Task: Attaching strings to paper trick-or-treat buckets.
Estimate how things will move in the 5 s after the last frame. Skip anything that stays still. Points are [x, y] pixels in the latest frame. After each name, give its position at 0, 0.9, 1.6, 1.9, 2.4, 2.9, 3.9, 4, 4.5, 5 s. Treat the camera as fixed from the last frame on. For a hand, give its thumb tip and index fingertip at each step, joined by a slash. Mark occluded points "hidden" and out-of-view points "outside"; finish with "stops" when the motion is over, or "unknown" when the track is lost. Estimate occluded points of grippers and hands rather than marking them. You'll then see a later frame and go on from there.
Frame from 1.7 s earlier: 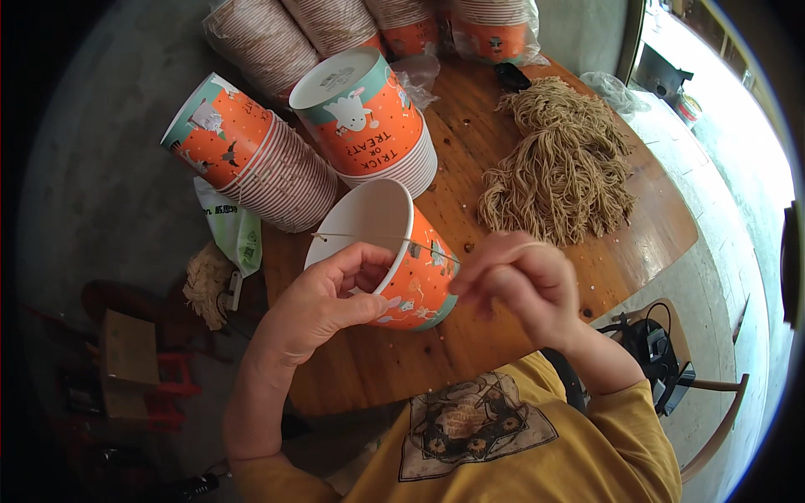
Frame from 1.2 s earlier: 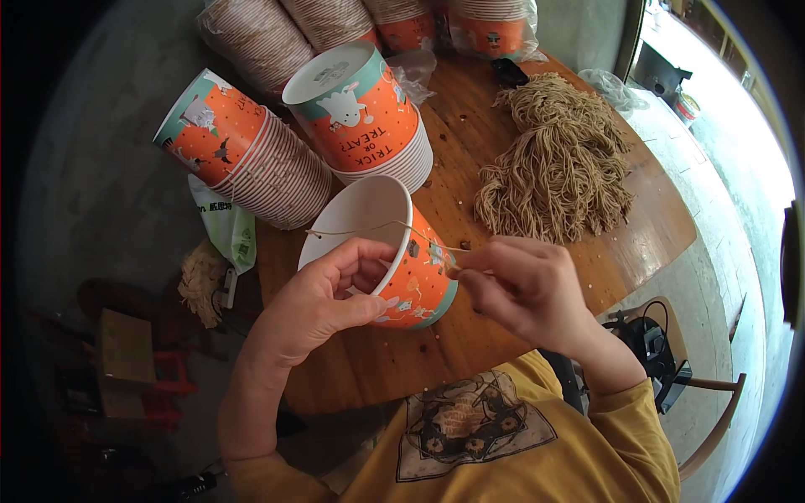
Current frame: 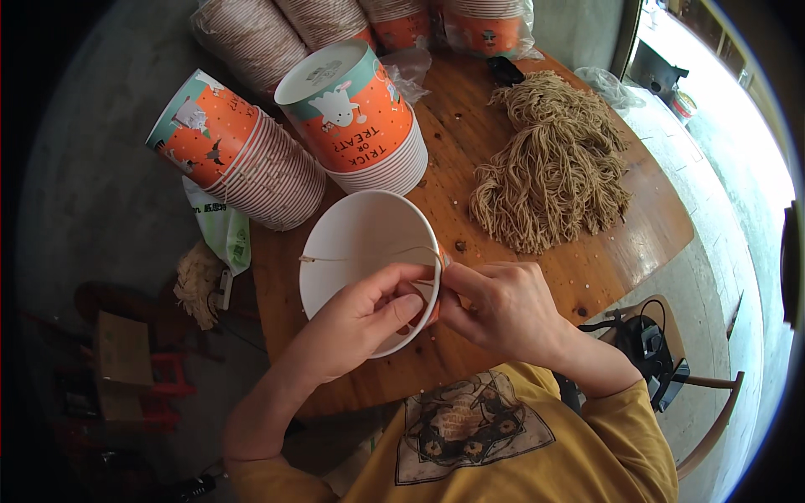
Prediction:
orange paper trick-or-treat bucket: [371, 267] [389, 276] [405, 268] [410, 265] [418, 257] [418, 257] [405, 263] [398, 267] [384, 273] [376, 271]
piece of tan twine: [392, 251] [374, 264] [458, 242] [475, 248] [385, 257] [389, 254] [377, 252] [372, 255] [343, 253] [356, 261]
left hand: [423, 302]/[435, 271] [458, 264]/[458, 265] [480, 274]/[484, 269] [488, 270]/[489, 260] [483, 254]/[492, 251] [487, 259]/[493, 251] [473, 288]/[462, 256] [460, 295]/[447, 263] [455, 306]/[441, 282] [445, 295]/[430, 277]
right hand: [448, 299]/[458, 292] [449, 274]/[460, 264] [447, 216]/[450, 200] [502, 263]/[514, 249] [498, 289]/[502, 273] [497, 296]/[496, 278] [491, 283]/[491, 265] [482, 295]/[479, 281] [471, 296]/[470, 281] [461, 313]/[467, 290]

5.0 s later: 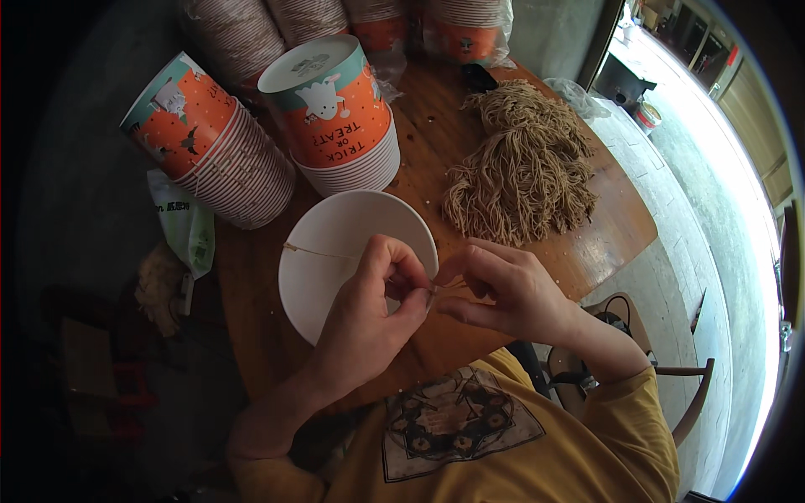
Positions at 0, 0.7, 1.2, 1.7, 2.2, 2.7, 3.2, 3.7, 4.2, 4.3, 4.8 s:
left hand: [427, 290]/[413, 272] [423, 291]/[416, 268] [424, 285]/[419, 260] [425, 289]/[429, 269] [425, 286]/[427, 276] [421, 292]/[421, 275] [424, 292]/[417, 272] [432, 284]/[426, 262] [428, 280]/[419, 261] [428, 280]/[419, 261] [435, 284]/[428, 261]
right hand: [444, 307]/[450, 284] [440, 302]/[451, 283] [441, 291]/[449, 280] [443, 292]/[454, 284] [443, 293]/[452, 285] [441, 302]/[448, 290] [440, 299]/[447, 289] [442, 293]/[448, 283] [445, 292]/[452, 277] [447, 299]/[452, 282] [447, 284]/[448, 271]

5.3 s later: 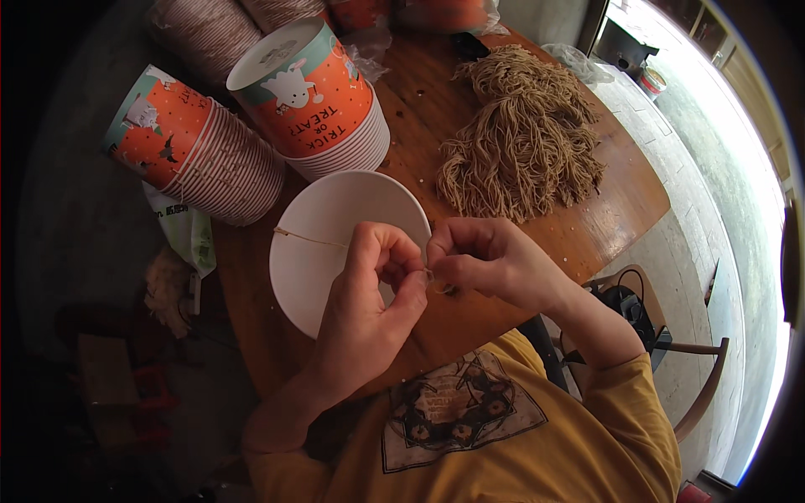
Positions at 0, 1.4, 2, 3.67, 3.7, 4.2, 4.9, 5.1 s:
orange paper trick-or-treat bucket: [348, 253] [351, 250] [349, 253] [84, 92] [93, 88] [153, 123] stops
piece of tan twine: [331, 244] [333, 241] [336, 240] [144, 136] [147, 130] hidden hidden hidden
right hand: [438, 271]/[438, 271] [451, 264]/[447, 269] [470, 263]/[462, 270] [110, 77]/[140, 3] [106, 66]/[135, 7] [197, 123]/[207, 82] [269, 104]/[274, 48] [283, 81]/[264, 50]

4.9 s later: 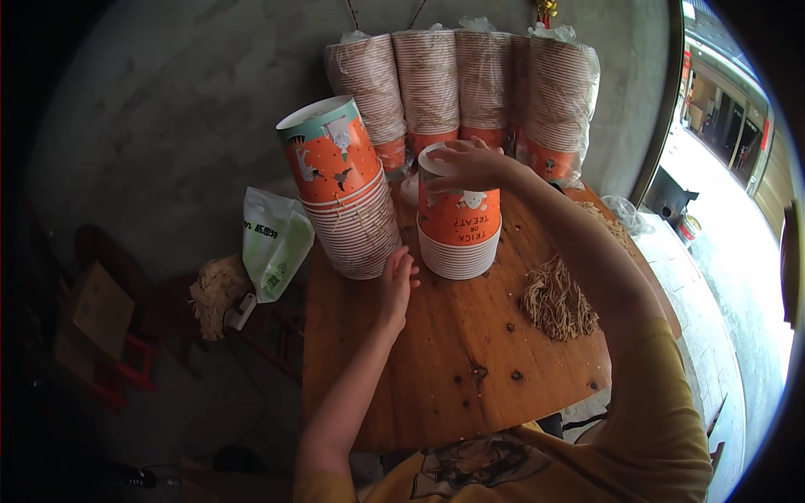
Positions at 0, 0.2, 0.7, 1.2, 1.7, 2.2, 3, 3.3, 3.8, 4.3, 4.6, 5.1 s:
orange paper trick-or-treat bucket: [459, 201] [457, 193] [456, 115] [480, 285] [484, 313] [476, 314] [470, 314] [468, 309] [478, 320] [474, 314] [475, 314] [490, 315]
piece of tan twine: hidden hidden hidden hidden hidden [531, 252] [504, 320] [506, 321] [509, 327] [485, 343] [482, 343] [510, 338]
left hand: [404, 254]/[405, 247] [422, 242]/[424, 234] [400, 164]/[405, 155] [425, 282]/[431, 266] [448, 305]/[452, 298] [442, 308]/[448, 282] [477, 320]/[481, 313] [480, 328]/[488, 315] [475, 335]/[470, 293] [471, 348]/[470, 304] [474, 349]/[473, 304] [483, 338]/[493, 331]
right hand: [429, 196]/[435, 151] [445, 184]/[434, 151] [471, 120]/[449, 67] [564, 262]/[562, 258] [533, 267]/[535, 263] [537, 231]/[540, 239] [523, 315]/[524, 306] [496, 337]/[504, 314] [502, 332]/[510, 326] [490, 343]/[502, 338] [487, 342]/[498, 338] [501, 343]/[515, 339]

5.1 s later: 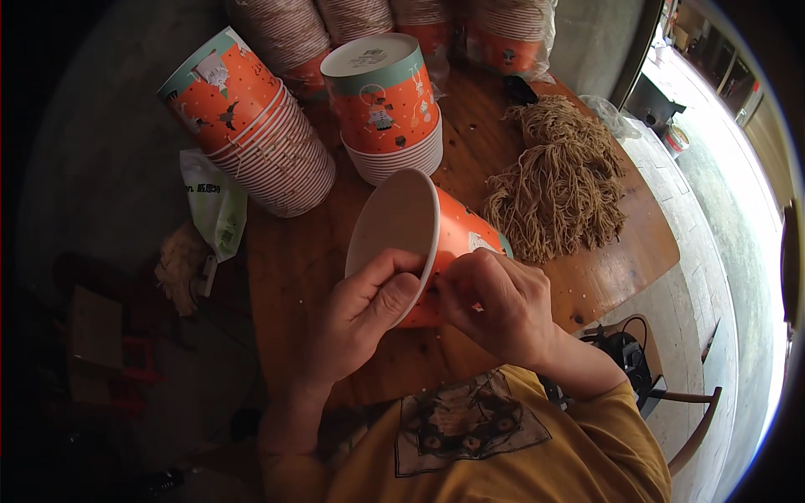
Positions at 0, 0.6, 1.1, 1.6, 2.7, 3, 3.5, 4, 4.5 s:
orange paper trick-or-treat bucket: [425, 246] [356, 279] [371, 281] [387, 284] [398, 268] [392, 263] [398, 271] [399, 270] [405, 263]
piece of tan twine: [456, 276] [498, 263] [430, 264] [460, 254] [480, 246] [477, 256] [482, 243] [483, 245] [491, 264]
left hand: [411, 284]/[429, 270] [416, 286]/[411, 283] [416, 251]/[424, 256] [452, 262]/[456, 255] [470, 257]/[480, 269] [476, 259]/[472, 259] [473, 254]/[476, 260] [472, 257]/[475, 263] [470, 265]/[475, 260]
right hand: [442, 285]/[457, 281] [442, 294]/[451, 285] [452, 304]/[444, 292] [479, 289]/[475, 283] [482, 282]/[493, 262] [479, 279]/[486, 248] [483, 272]/[487, 253] [490, 272]/[500, 260] [475, 304]/[481, 292]

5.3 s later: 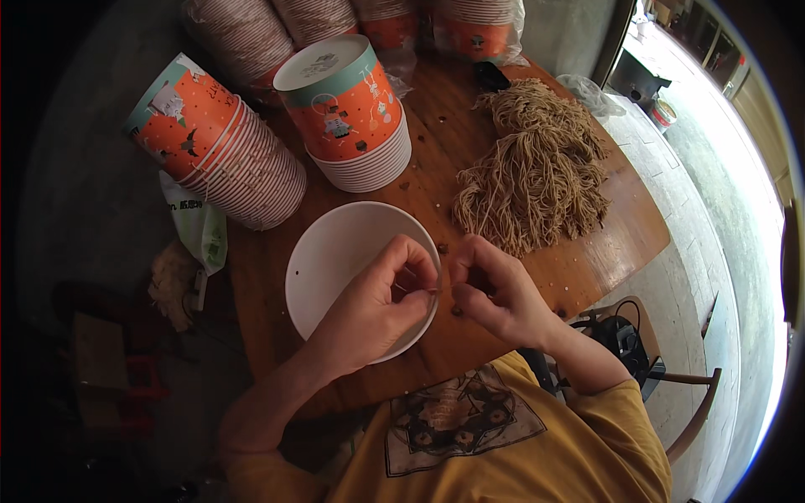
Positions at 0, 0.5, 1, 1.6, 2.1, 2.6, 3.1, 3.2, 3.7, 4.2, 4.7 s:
orange paper trick-or-treat bucket: [362, 279] [359, 275] [360, 274] [361, 280] [364, 281] [366, 282] [365, 283] [365, 282] [365, 282] [376, 275] [403, 296]
piece of tan twine: [441, 289] [445, 289] [448, 294] [434, 290] [438, 290] [438, 290] [438, 287] [440, 292] [446, 280] [448, 294] [521, 285]
left hand: [430, 295]/[429, 279] [420, 294]/[429, 273] [424, 292]/[422, 284] [426, 293]/[417, 273] [430, 290]/[420, 252] [436, 290]/[421, 253] [437, 292]/[423, 255] [437, 299]/[428, 260] [437, 297]/[431, 272] [448, 308]/[450, 289] [475, 358]/[479, 341]
right hand: [458, 291]/[465, 281] [443, 298]/[449, 286] [442, 303]/[448, 290] [443, 299]/[449, 290] [449, 293]/[455, 277] [448, 290]/[445, 278] [451, 292]/[452, 282] [448, 289]/[452, 282] [466, 265]/[460, 265] [466, 307]/[463, 285] [482, 353]/[479, 338]

